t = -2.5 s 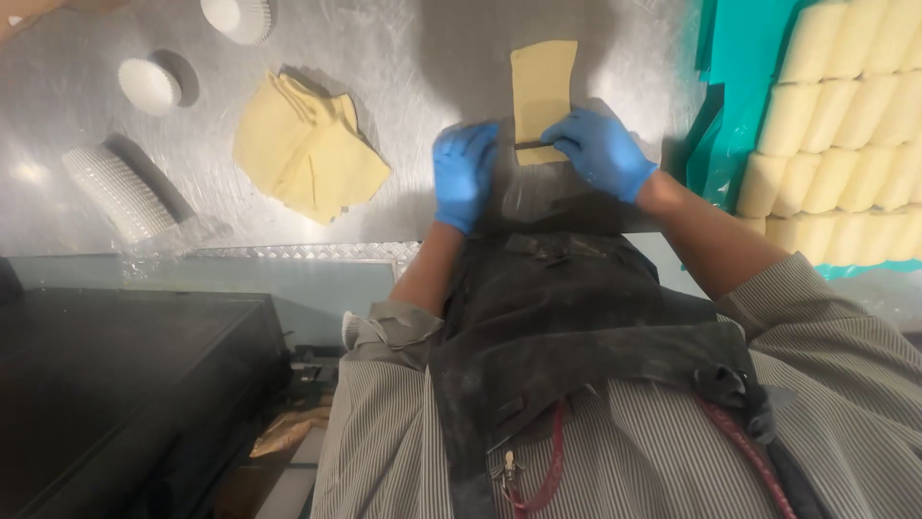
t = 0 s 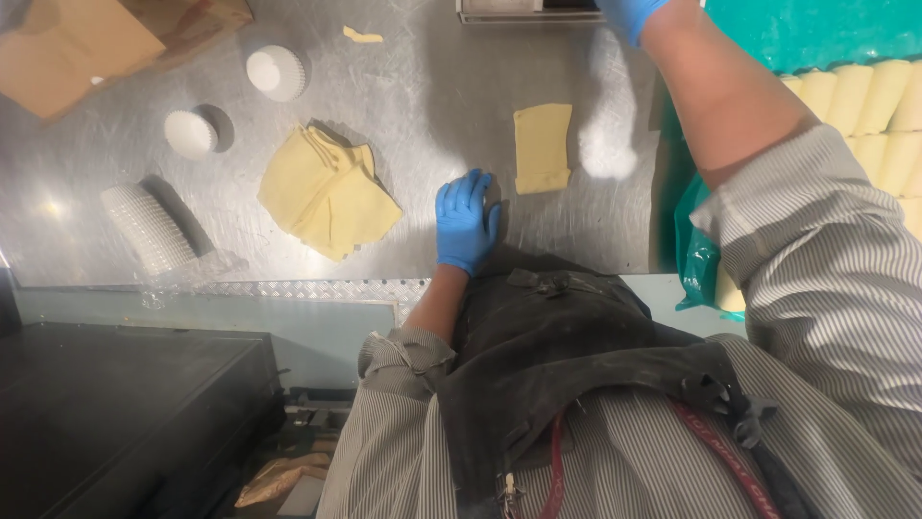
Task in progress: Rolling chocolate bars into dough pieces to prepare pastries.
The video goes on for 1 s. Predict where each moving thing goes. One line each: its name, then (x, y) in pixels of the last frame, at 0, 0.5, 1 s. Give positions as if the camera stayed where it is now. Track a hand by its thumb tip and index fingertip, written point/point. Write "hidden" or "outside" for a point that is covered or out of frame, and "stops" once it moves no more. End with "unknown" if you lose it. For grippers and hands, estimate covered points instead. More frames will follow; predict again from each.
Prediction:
left hand: (499, 201)/(487, 172) (526, 186)/(532, 163) (545, 217)/(542, 183)

